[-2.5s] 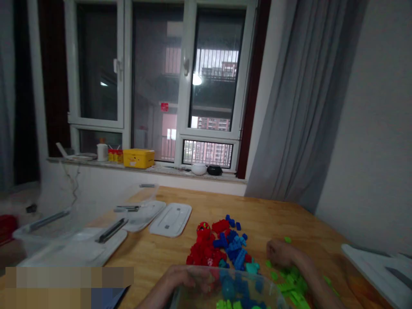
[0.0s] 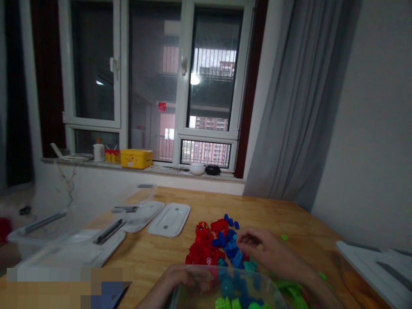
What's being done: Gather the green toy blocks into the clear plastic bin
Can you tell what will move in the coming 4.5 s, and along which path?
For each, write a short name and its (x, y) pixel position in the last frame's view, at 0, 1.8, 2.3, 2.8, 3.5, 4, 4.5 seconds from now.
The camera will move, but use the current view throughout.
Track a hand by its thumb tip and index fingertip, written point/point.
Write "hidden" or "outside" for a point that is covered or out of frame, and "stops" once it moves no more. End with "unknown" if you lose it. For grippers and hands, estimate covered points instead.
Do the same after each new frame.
green studded block: hidden hidden (293, 265) (269, 252) hidden hidden hidden
right hand: (239, 244)/(238, 249) (287, 261)/(289, 264) (292, 263)/(291, 268) (272, 247)/(265, 245) outside unknown

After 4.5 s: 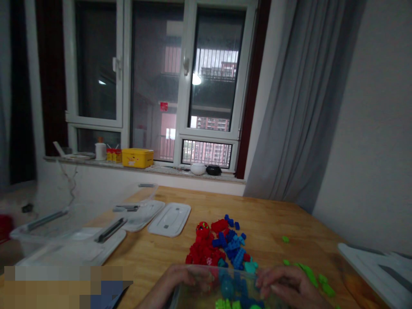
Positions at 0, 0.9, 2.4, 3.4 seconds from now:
small green block: (285, 239) (285, 239) (284, 255) hidden
right hand: (272, 288)/(263, 287) (296, 257)/(296, 249) (283, 255)/(281, 253) (269, 296)/(258, 289)

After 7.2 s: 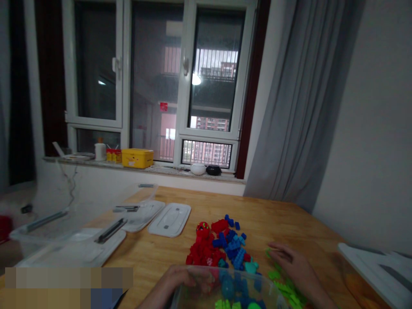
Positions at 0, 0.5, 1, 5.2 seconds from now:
green square block: (270, 254) (264, 284) (261, 300) hidden
right hand: (271, 252)/(267, 247) (268, 284)/(256, 278) (269, 308)/(255, 291) (269, 261)/(266, 256)

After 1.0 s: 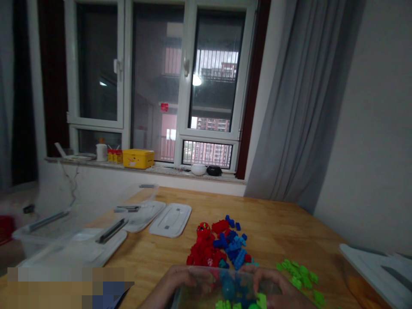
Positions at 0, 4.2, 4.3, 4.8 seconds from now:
long green block: hidden (272, 260) (265, 260) (257, 263)
right hand: (270, 308)/(256, 292) (270, 261)/(267, 257) (267, 256)/(264, 250) (267, 264)/(262, 253)

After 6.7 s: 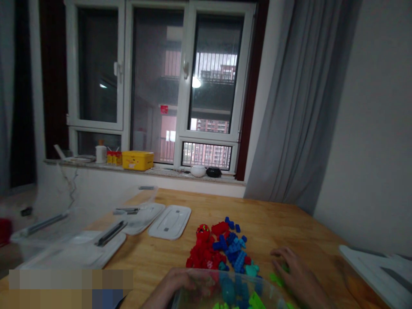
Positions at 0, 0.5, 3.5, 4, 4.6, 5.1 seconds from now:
green rounded block: hidden hidden (266, 263) (268, 291) hidden hidden
right hand: (273, 260)/(270, 257) (288, 269)/(286, 263) (269, 259)/(263, 253) (274, 289)/(259, 276) (269, 275)/(261, 268) (284, 262)/(281, 260)

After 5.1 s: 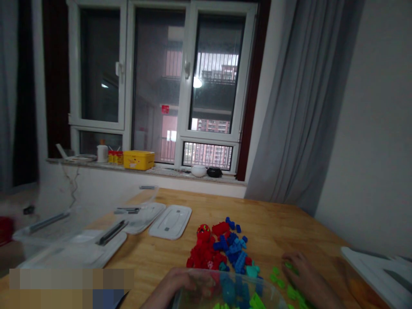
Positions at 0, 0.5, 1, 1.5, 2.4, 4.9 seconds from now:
right hand: (285, 263)/(281, 260) (288, 271)/(284, 267) (288, 269)/(286, 267) (291, 268)/(289, 272) (291, 266)/(285, 267) (299, 271)/(297, 274)

